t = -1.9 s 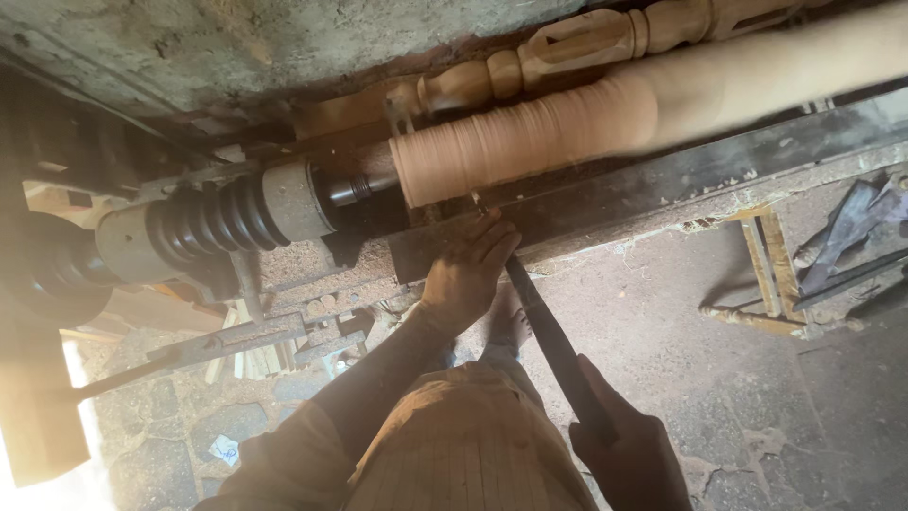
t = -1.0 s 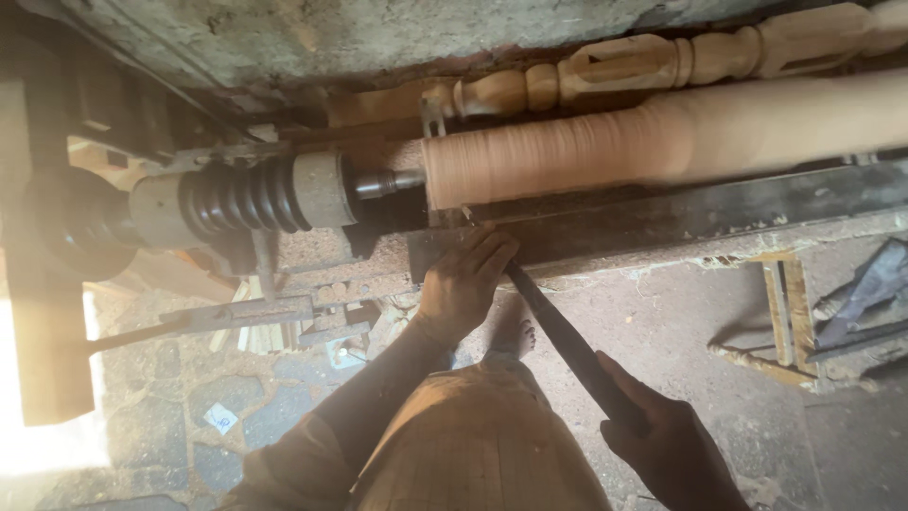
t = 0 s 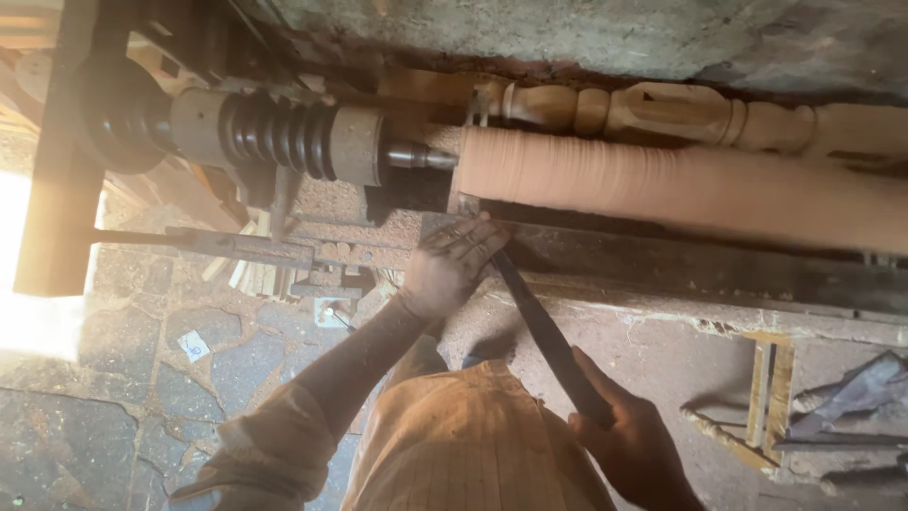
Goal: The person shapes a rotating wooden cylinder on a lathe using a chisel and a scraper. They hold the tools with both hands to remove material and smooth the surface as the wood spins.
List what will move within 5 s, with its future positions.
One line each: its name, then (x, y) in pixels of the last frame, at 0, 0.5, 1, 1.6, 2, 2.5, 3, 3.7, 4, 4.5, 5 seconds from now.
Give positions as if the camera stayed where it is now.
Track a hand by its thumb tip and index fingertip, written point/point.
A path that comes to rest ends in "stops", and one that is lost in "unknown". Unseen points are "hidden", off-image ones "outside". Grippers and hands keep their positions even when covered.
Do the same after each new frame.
long dark-handled turning chisel: (538, 318) (556, 316) (623, 351) (591, 355) (596, 350) (609, 346) (595, 353) (553, 324) (555, 336) (633, 395) (769, 409)
left hand: (499, 263)/(504, 235) (518, 250)/(529, 238) (590, 269)/(605, 254) (596, 269)/(632, 261) (582, 274)/(603, 270) (585, 271)/(602, 261) (572, 268)/(598, 261) (527, 258)/(542, 246) (540, 257)/(560, 249) (620, 331)/(650, 321) (756, 334)/(735, 317)
right hand: (569, 411)/(577, 340) (593, 424)/(598, 354) (633, 446)/(658, 383) (544, 447)/(600, 390) (575, 447)/(621, 403) (616, 444)/(640, 394) (588, 451)/(623, 396) (562, 438)/(585, 377) (553, 445)/(582, 384) (618, 498)/(654, 455) outside/(804, 476)

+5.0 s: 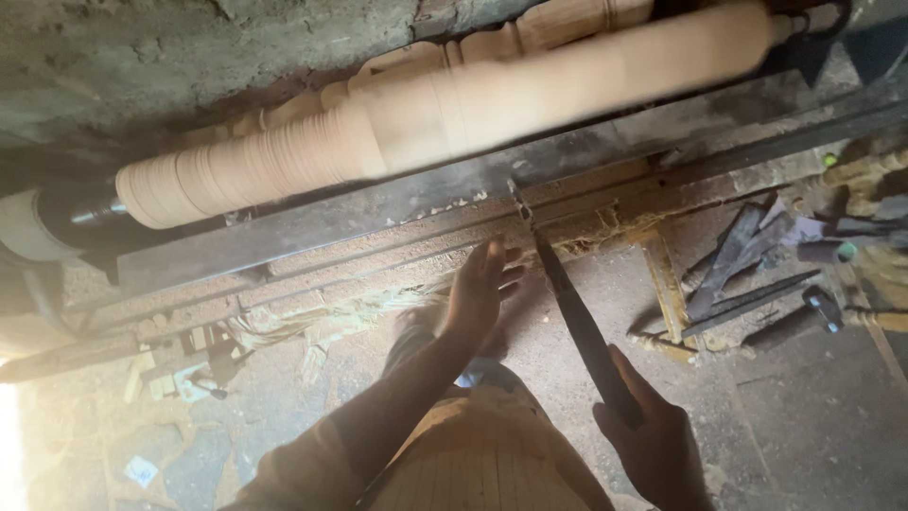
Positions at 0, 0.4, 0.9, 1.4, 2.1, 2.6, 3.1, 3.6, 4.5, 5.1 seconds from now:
long dark-handled turning chisel: (570, 305) (552, 278) (552, 270) (572, 268) (605, 257) (617, 253) (637, 252) (635, 243) (582, 257) (583, 251)
left hand: (503, 242)/(506, 234) (502, 194)/(523, 214) (497, 189)/(513, 210) (528, 176)/(539, 196) (567, 165)/(589, 187) (587, 160)/(603, 191) (588, 158)/(606, 187) (565, 164)/(593, 183) (515, 178)/(539, 199) (501, 188)/(527, 200)
right hand: (596, 405)/(621, 353) (578, 366)/(591, 319) (587, 364)/(599, 314) (587, 341)/(609, 309) (616, 333)/(638, 303) (621, 334)/(649, 310) (654, 328)/(679, 297) (674, 318)/(688, 281) (621, 349)/(636, 300) (634, 335)/(642, 282)

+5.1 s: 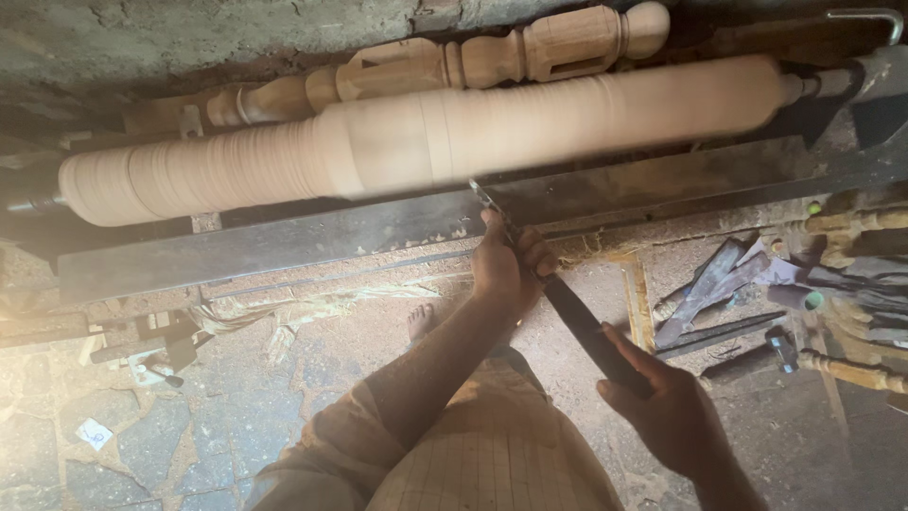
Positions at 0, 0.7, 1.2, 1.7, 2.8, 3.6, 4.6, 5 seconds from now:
long dark-handled turning chisel: (559, 291) (538, 306) (546, 297) (524, 312) (531, 307) (548, 304) (562, 289) (562, 303)
left hand: (485, 213)/(509, 231) (492, 208)/(508, 234) (483, 210)/(508, 232) (491, 210)/(507, 232) (488, 208)/(509, 229) (490, 209)/(515, 223) (491, 208)/(526, 220) (511, 209)/(532, 227)
right hand: (597, 384)/(613, 328) (551, 406)/(580, 347) (580, 394)/(600, 344) (526, 410)/(560, 366) (536, 409)/(569, 353) (565, 401)/(596, 350) (596, 389)/(614, 334) (572, 404)/(605, 358)

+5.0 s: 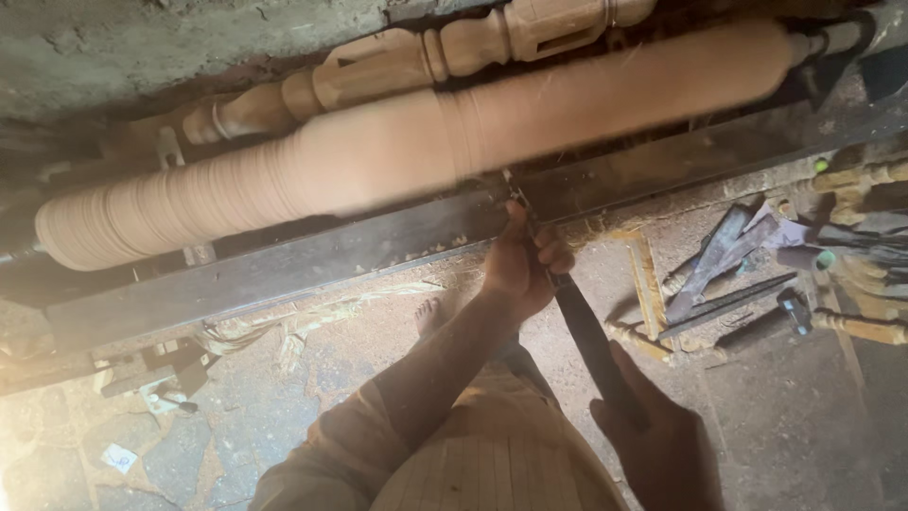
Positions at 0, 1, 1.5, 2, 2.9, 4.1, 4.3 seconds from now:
long dark-handled turning chisel: (572, 298) (577, 295) (572, 286) (549, 303) (567, 284) (545, 303) (548, 297)
left hand: (510, 204)/(534, 221) (506, 202)/(535, 216) (495, 208)/(529, 219) (498, 206)/(517, 226) (477, 211)/(516, 218) (481, 207)/(510, 223) (473, 209)/(508, 233)
right hand: (591, 402)/(621, 351) (609, 401)/(628, 336) (616, 383)/(632, 326) (568, 411)/(589, 353) (627, 380)/(631, 314) (564, 422)/(584, 350) (586, 398)/(599, 337)

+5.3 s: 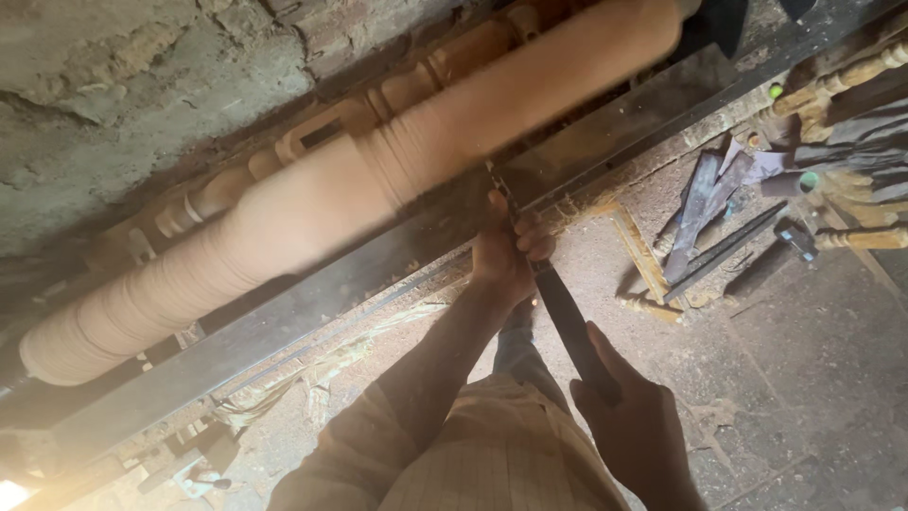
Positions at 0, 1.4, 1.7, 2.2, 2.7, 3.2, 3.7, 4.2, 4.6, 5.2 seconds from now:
long dark-handled turning chisel: (550, 285) (595, 252) (596, 239) (561, 270) (544, 286) (554, 270) (547, 290) (558, 281) (581, 269) (559, 276)
left hand: (489, 192)/(515, 207) (494, 195)/(529, 191) (497, 197)/(519, 190) (470, 209)/(501, 208) (480, 204)/(504, 218) (460, 211)/(501, 224) (474, 207)/(505, 216) (472, 207)/(507, 216) (500, 188)/(535, 198) (506, 184)/(529, 204)
right hand: (573, 380)/(596, 329) (663, 334)/(658, 265) (675, 316)/(656, 250) (624, 344)/(623, 288) (581, 381)/(595, 331) (619, 351)/(620, 295) (581, 382)/(601, 326) (610, 372)/(616, 316) (619, 354)/(636, 301) (580, 370)/(602, 315)

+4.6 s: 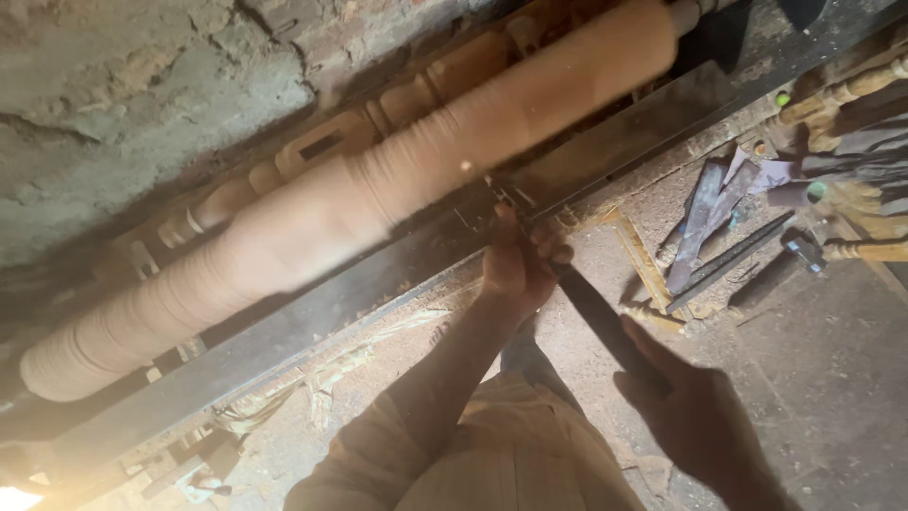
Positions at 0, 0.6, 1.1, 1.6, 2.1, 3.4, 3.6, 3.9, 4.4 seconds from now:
long dark-handled turning chisel: (576, 287) (555, 293) (580, 281) (577, 249) (589, 280) (594, 258) (573, 256) (563, 283) (537, 305)
left hand: (496, 203)/(531, 214) (502, 199)/(525, 220) (489, 207)/(524, 214) (476, 218)/(520, 208) (512, 197)/(545, 216) (488, 204)/(534, 208) (472, 218)/(515, 212) (472, 215)/(513, 211) (469, 219)/(500, 235)
right hand: (613, 375)/(631, 320) (574, 389)/(597, 333) (627, 364)/(633, 300) (659, 316)/(638, 254) (624, 370)/(646, 310) (664, 337)/(653, 268) (654, 325)/(631, 263) (614, 363)/(619, 303) (566, 399)/(584, 337)

